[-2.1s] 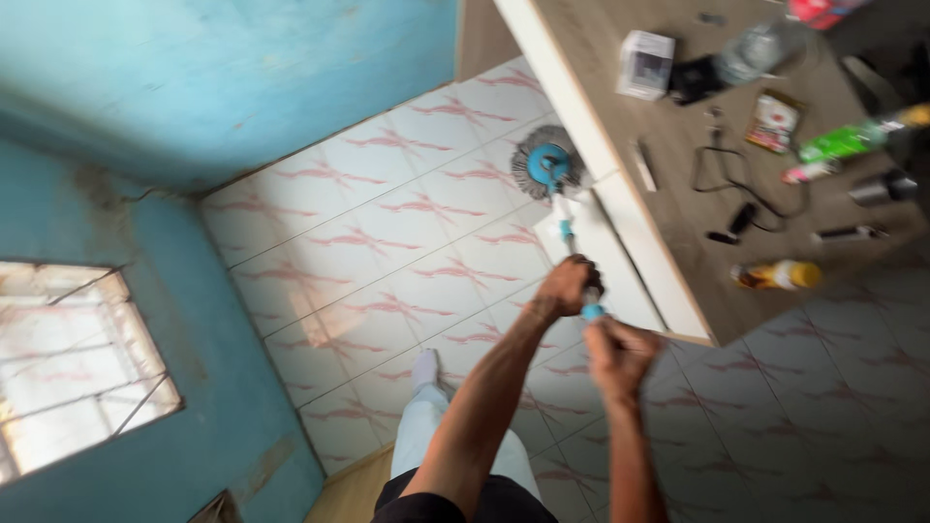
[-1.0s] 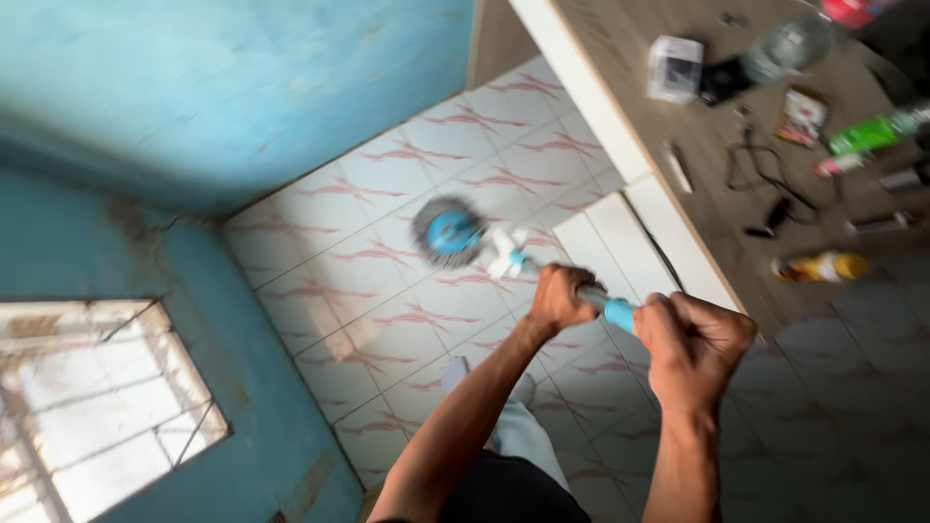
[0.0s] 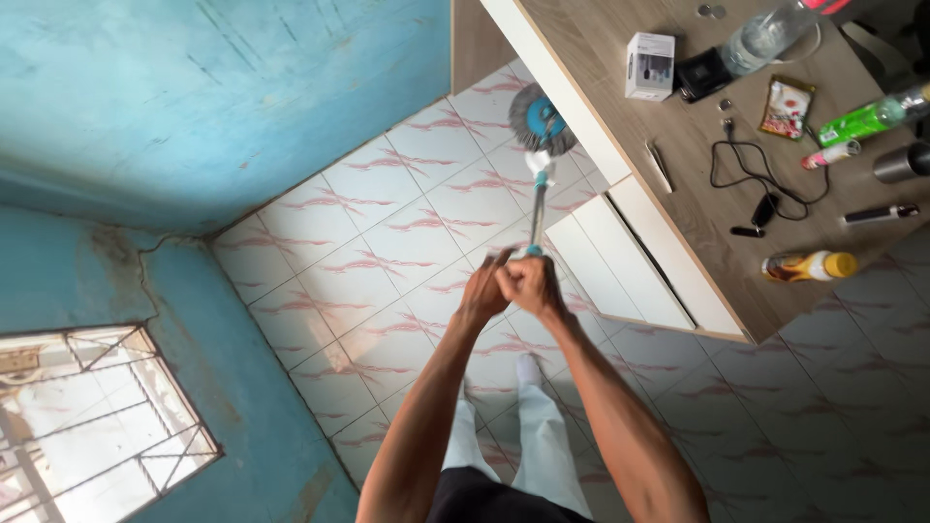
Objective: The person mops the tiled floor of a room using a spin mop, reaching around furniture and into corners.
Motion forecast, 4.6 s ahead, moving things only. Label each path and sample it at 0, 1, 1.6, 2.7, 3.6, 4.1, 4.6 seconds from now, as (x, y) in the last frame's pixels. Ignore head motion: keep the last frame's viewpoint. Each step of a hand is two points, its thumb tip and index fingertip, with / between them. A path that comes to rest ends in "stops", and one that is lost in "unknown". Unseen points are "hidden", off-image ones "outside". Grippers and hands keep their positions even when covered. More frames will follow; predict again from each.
blue spin mop with grey strands: (541, 179) (584, 205) (567, 295) (578, 230) (534, 212) (574, 332) (491, 259)
left hand: (515, 275)/(513, 245) (502, 348)/(512, 340) (566, 344)/(573, 344) (579, 302)/(565, 268) (570, 266)/(566, 257) (658, 350)/(642, 361) (556, 320)/(553, 306)
right hand: (500, 264)/(521, 279) (543, 309)/(567, 314) (560, 434)/(578, 436) (603, 306)/(602, 304) (602, 312)/(610, 332) (720, 446)/(731, 461) (576, 352)/(579, 366)

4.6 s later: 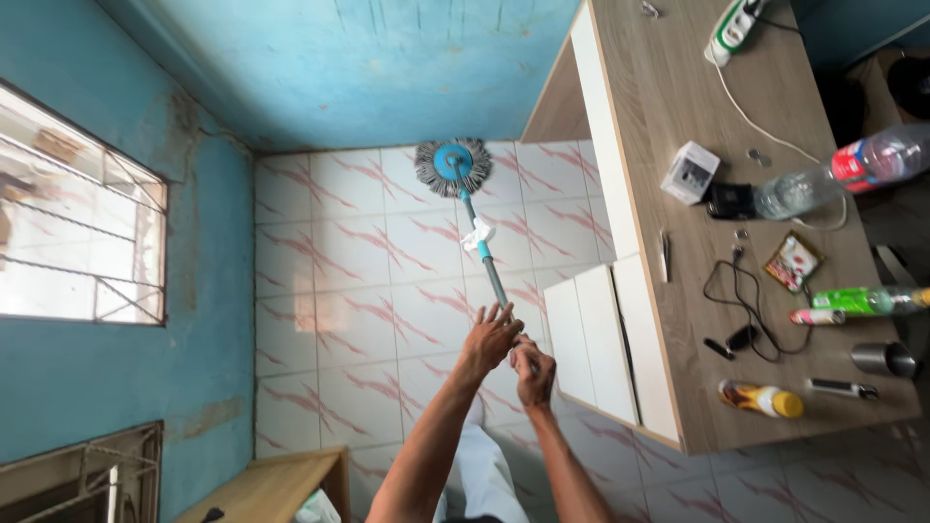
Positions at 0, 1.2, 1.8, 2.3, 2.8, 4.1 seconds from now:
blue spin mop with grey strands: (482, 248) (443, 253) (444, 353) (397, 279) (414, 359) (328, 305)
left hand: (516, 339)/(519, 325) (480, 335)/(476, 328) (523, 454)/(530, 441) (439, 365)/(437, 352) (488, 453)/(482, 447) (404, 349)/(390, 349)
right hand: (520, 347)/(517, 364) (469, 347)/(477, 365) (509, 500)/(523, 519) (413, 375)/(434, 390) (452, 503)/(478, 521) (346, 380)/(373, 399)

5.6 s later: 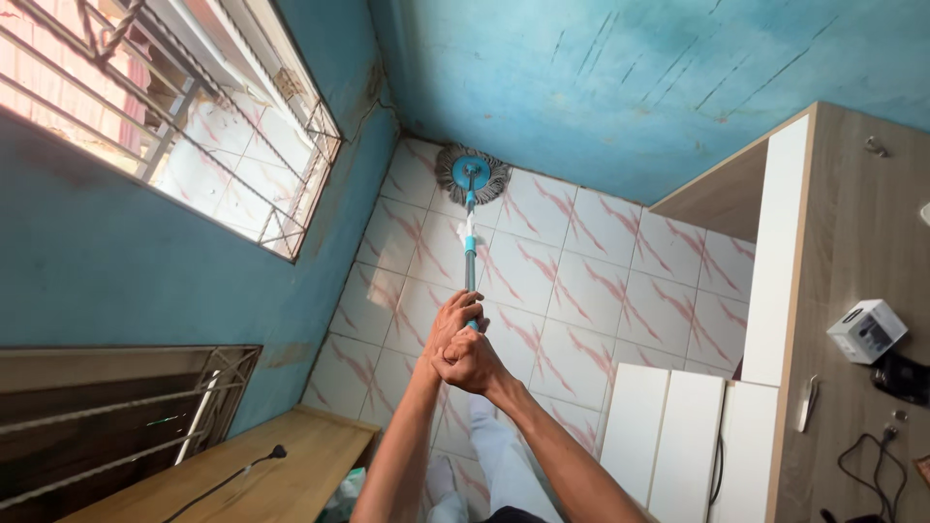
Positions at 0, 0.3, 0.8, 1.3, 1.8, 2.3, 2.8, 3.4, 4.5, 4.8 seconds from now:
blue spin mop with grey strands: (469, 243) (475, 246) (412, 380) (436, 255) (425, 264) (407, 283) (427, 202) (432, 304) (441, 221) (429, 292)
left hand: (489, 320)/(478, 313) (501, 317)/(488, 313) (468, 434)/(441, 441) (480, 309)/(462, 316) (475, 309)/(463, 312) (468, 312)/(450, 331) (477, 257)/(469, 257) (522, 324)/(512, 320) (526, 251)/(511, 251) (515, 318)/(495, 325)
right hand: (437, 360)/(458, 372) (461, 332)/(488, 349) (399, 515)/outside (437, 349)/(454, 367) (432, 344)/(462, 365) (419, 358)/(449, 382) (455, 279)/(480, 291) (507, 326)/(535, 363) (520, 224)/(549, 266) (508, 318)/(529, 360)

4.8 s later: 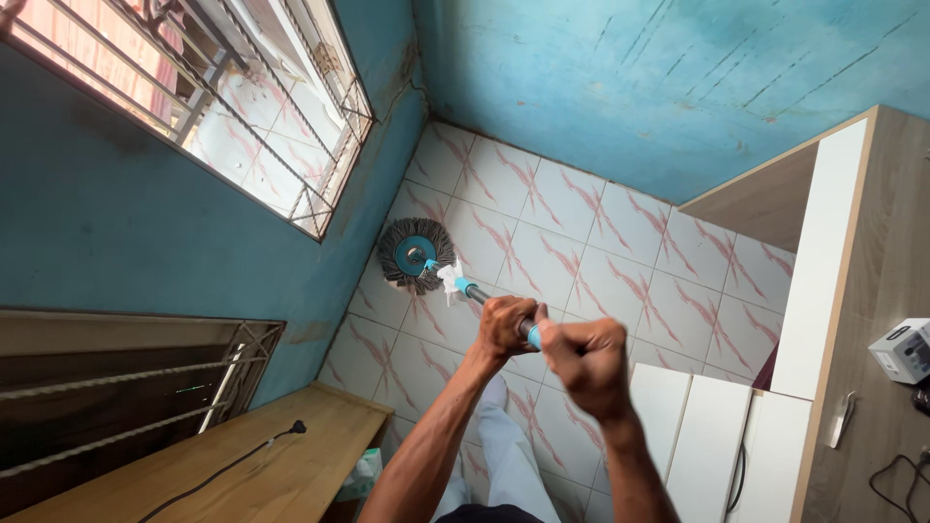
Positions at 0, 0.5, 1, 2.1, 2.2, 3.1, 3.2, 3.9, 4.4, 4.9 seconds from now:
blue spin mop with grey strands: (464, 285) (475, 197) (490, 229) (653, 462) (693, 491) (490, 417) (446, 390) outside (593, 487) (468, 417)
left hand: (546, 318)/(524, 323) (531, 249)/(521, 246) (540, 296)/(533, 290) (702, 515)/(679, 507) outside (534, 459)/(544, 443) (488, 433)/(495, 418) outside outside (508, 448)/(505, 444)
right hand: (549, 325)/(566, 371) (526, 249)/(548, 281) (558, 284)/(575, 321) outside outside outside outside outside outside outside

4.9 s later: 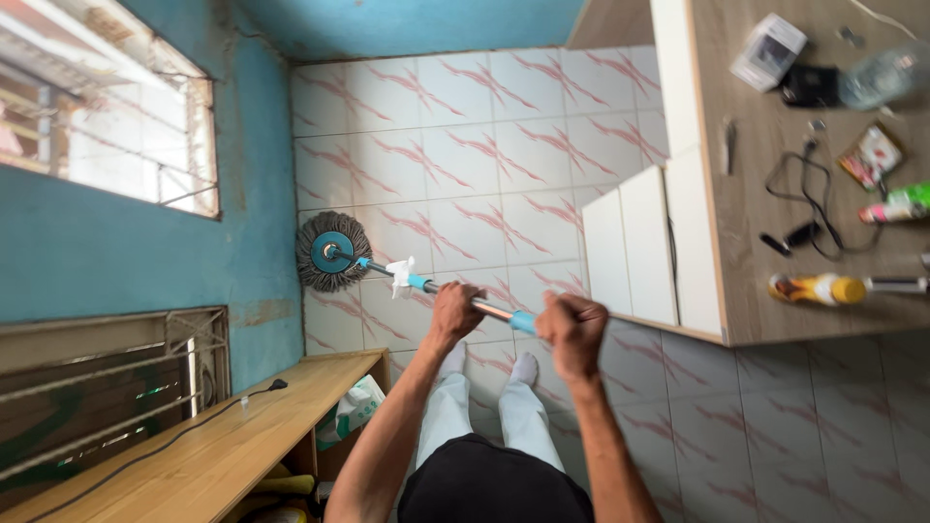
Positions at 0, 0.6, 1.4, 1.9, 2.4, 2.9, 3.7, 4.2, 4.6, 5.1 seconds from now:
blue spin mop with grey strands: (417, 282) (671, 291) (404, 295) (638, 298) (537, 278) (408, 314) (707, 380) (452, 349) (488, 351) (691, 350)
left hand: (480, 302)/(477, 301) (710, 361)/(719, 351) (469, 304)/(463, 301) (700, 359)/(716, 345) (612, 317)/(611, 310) (478, 316)/(472, 321) (770, 418)/(768, 400) (521, 345)/(521, 335) (557, 356)/(560, 346) (735, 391)/(734, 383)
right hand: (550, 294)/(561, 330) (893, 405)/(890, 477) (530, 296)/(546, 330) (915, 417)/(902, 480) (753, 335)/(746, 393) (549, 305)/(566, 344) outside (634, 336)/(645, 377) (687, 349)/(707, 395) outside

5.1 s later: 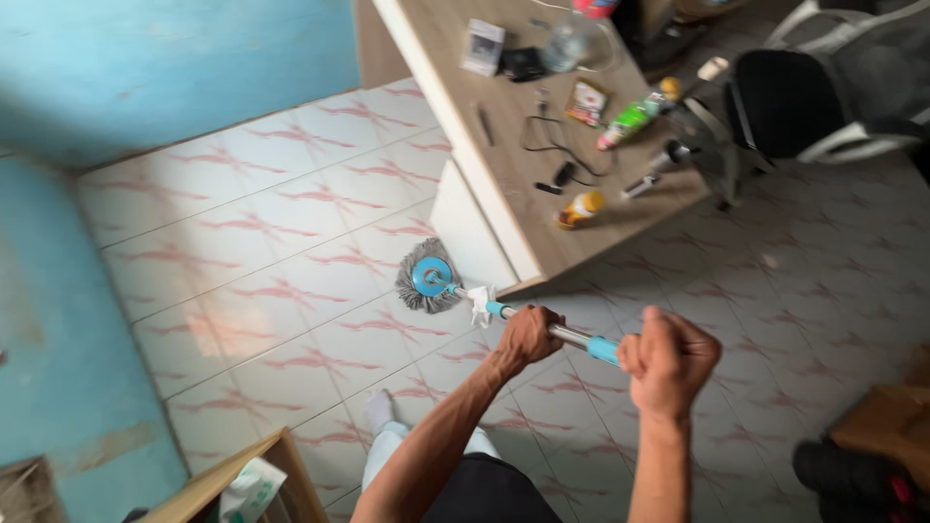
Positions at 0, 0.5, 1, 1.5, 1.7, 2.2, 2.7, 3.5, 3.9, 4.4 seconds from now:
blue spin mop with grey strands: (496, 308) (304, 380) (408, 351) (469, 349) (356, 386) (282, 432) (563, 358) (269, 437) (419, 365) (512, 348)
left hand: (559, 333)/(559, 326) (388, 361)/(388, 350) (495, 354)/(497, 338) (556, 367)/(557, 349) (450, 369)/(449, 352) (360, 393)/(351, 392) (610, 363)/(613, 346) (348, 403)/(337, 402) (504, 338)/(488, 351) (579, 356)/(582, 339)
right hand: (649, 313)/(657, 362) (440, 316)/(458, 348) (579, 323)/(593, 366) (661, 353)/(681, 413) (526, 335)/(541, 368) (391, 374)/(417, 398) (770, 361)/(789, 414) (376, 400)/(391, 422) (578, 317)/(581, 344) (705, 337)/(732, 390)

